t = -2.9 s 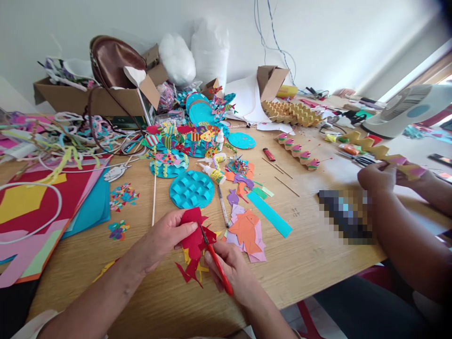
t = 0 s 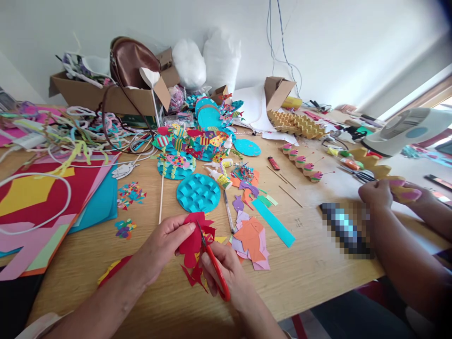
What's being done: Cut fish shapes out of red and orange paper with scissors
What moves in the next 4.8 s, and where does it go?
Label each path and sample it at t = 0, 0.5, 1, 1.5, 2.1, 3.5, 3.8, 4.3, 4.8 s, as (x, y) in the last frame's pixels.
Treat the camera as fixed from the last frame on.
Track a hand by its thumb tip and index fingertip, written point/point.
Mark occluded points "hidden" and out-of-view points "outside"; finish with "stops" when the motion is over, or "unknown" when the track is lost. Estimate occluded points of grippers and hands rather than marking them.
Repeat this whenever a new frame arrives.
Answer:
red-handled scissors: (214, 261) (215, 261) (216, 263) (216, 267) (215, 268) (216, 270) (217, 271) (226, 264) (225, 246)
red paper fish: (192, 237) (193, 240) (195, 241) (194, 249) (192, 249) (191, 261) (192, 263) (182, 257) (183, 263)
left hand: (199, 223)/(204, 228) (203, 226)/(205, 236) (205, 228)/(202, 242) (207, 234)/(205, 243) (200, 229)/(206, 233) (207, 240)/(203, 250) (207, 243)/(200, 257) (202, 242)/(190, 253) (196, 251)/(193, 256)
right hand: (197, 250)/(207, 273) (197, 250)/(208, 274) (198, 252)/(209, 275) (198, 255)/(206, 278) (200, 258)/(208, 280) (202, 257)/(210, 282) (202, 261)/(210, 284) (213, 258)/(218, 276) unknown

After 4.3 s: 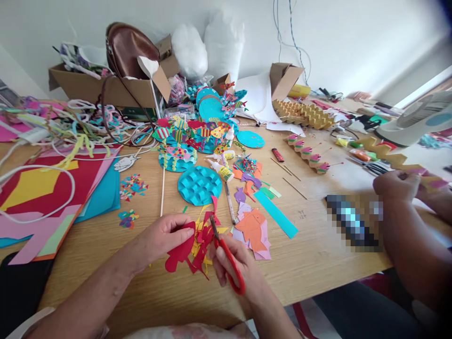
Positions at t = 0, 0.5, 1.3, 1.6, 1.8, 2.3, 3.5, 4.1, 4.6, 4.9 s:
red-handled scissors: (225, 252) (225, 235) (223, 206) (222, 202) (223, 202) (209, 250) (206, 249) (206, 249) (212, 253) (216, 254)
red paper fish: (182, 245) (183, 251) (176, 210) (173, 205) (180, 201) (160, 193) (169, 197) (170, 199) (168, 196) (175, 198)
left hand: (201, 232)/(189, 241) (196, 240)/(193, 244) (199, 212)/(198, 218) (193, 207)/(194, 212) (196, 211)/(195, 217) (181, 201)/(185, 209) (188, 205)/(191, 213) (189, 206)/(191, 214) (188, 207)/(190, 214) (189, 213)/(189, 220)

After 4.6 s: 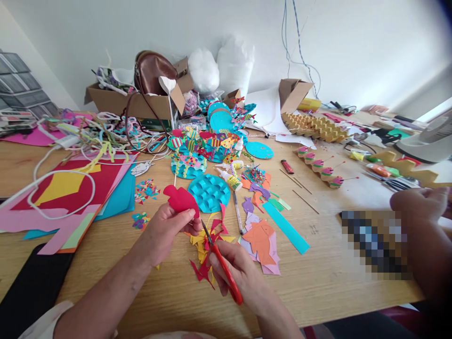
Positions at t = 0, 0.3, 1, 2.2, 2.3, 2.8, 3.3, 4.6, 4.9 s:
red-handled scissors: (220, 260) (223, 261) (232, 266) (236, 268) (239, 258) (232, 223) (230, 226) (226, 183) (230, 168)
red paper fish: (182, 201) (187, 202) (194, 206) (190, 206) (190, 205) (199, 213) (197, 214) (198, 194) (196, 172)
left hand: (198, 212)/(200, 219) (199, 218)/(199, 224) (205, 224)/(205, 227) (203, 221)/(202, 225) (201, 219)/(201, 222) (213, 224)/(215, 228) (211, 227)/(211, 230) (208, 195)/(203, 198) (203, 169)/(201, 173)
right hand: (202, 254)/(217, 273) (206, 258)/(224, 275) (214, 259)/(236, 276) (219, 260)/(238, 276) (219, 256)/(232, 265) (208, 234)/(219, 226) (207, 238)/(217, 230) (216, 192)/(221, 189) (208, 173)/(219, 172)

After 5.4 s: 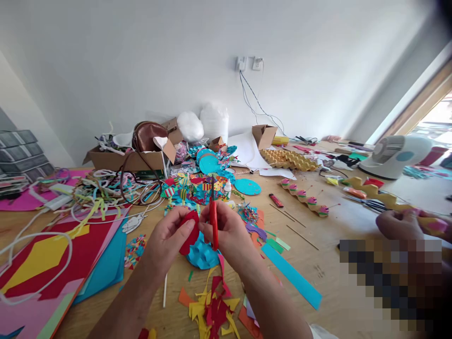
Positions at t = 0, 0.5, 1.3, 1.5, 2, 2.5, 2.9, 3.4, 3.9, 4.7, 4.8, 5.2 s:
red-handled scissors: (213, 215) (199, 239) (195, 246) (197, 246) (211, 220) (210, 219) (211, 218) (254, 215) (261, 215) (267, 221) (262, 237) (267, 262)
red paper fish: (189, 231) (168, 233) (167, 241) (167, 241) (176, 240) (182, 240) (176, 242) (132, 300) outside outside stops
left hand: (196, 220)/(196, 222) (176, 212)/(177, 220) (179, 218)/(176, 230) (179, 217)/(177, 228) (192, 223)/(184, 237) (167, 211)/(183, 231) (181, 235)/(178, 246) (138, 290)/(138, 298) outside (209, 338)/outside (207, 333)/outside (214, 336)/outside
right hand: (193, 224)/(203, 219) (183, 231)/(198, 243) (175, 243)/(196, 253) (175, 241)/(196, 253) (183, 236)/(197, 225) (190, 235)/(200, 224) (189, 238)/(200, 224) (223, 228)/(228, 220) (230, 229)/(235, 220) (245, 240)/(252, 236) (255, 250)/(258, 251) (272, 276)/(268, 265)

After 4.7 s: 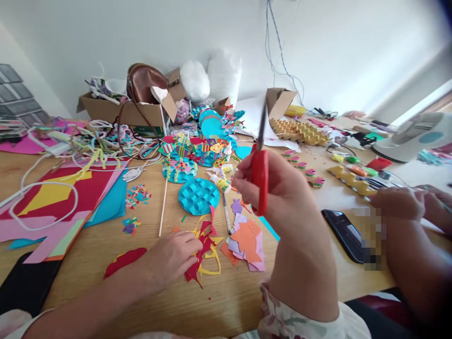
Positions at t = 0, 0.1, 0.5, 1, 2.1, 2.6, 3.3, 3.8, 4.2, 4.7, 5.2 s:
red-handled scissors: (260, 162) (252, 187) (253, 216) (253, 220) (254, 223) (263, 222) (260, 231) (260, 230) (262, 234) (281, 233) (299, 233)
orange paper piece with fish outline: (247, 240) (247, 240) (247, 240) (247, 240) (247, 240) (247, 240) (247, 240) (247, 240) (247, 240) (260, 238) (244, 233)
left hand: (194, 257)/(200, 261) (193, 254)/(199, 259) (198, 257)/(203, 264) (193, 274)/(201, 283) (229, 302)/(235, 265) (243, 297)/(245, 262) (241, 296)/(248, 268) (241, 282)/(246, 260) (238, 265)/(245, 251) (244, 244)/(249, 241) (241, 223)/(247, 228)
right hand: (233, 180)/(241, 176) (243, 197)/(246, 198) (255, 226)/(253, 218) (254, 225)/(251, 220) (256, 228)/(253, 227) (267, 229)/(264, 227) (260, 233)/(258, 233) (263, 236)/(259, 234) (263, 241)/(261, 238) (276, 236)/(277, 237) (282, 232)/(286, 233)

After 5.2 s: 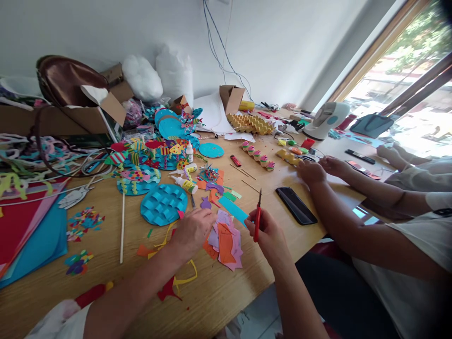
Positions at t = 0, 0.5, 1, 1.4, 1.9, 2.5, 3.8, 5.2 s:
red-handled scissors: (258, 217) (216, 220) (176, 205) (167, 205) (160, 215) (158, 247) (166, 248) (170, 250)
orange paper piece with fish outline: (211, 232) (185, 228) (122, 208) (105, 212) (84, 204) (87, 200) (103, 203) (108, 208)
left hand: (209, 221)/(217, 224) (155, 228)/(177, 217) (98, 225)/(135, 217) (131, 217)/(136, 222) (123, 208)/(122, 221) (128, 206)/(131, 213) (139, 210)/(141, 214) (144, 214)/(144, 216)
right hand: (245, 219)/(249, 219) (195, 228)/(203, 222) (145, 217)/(158, 210) (136, 215)/(152, 207) (139, 213)/(149, 223) (140, 243)/(152, 262) (147, 246)/(162, 262) (151, 252)/(164, 265)

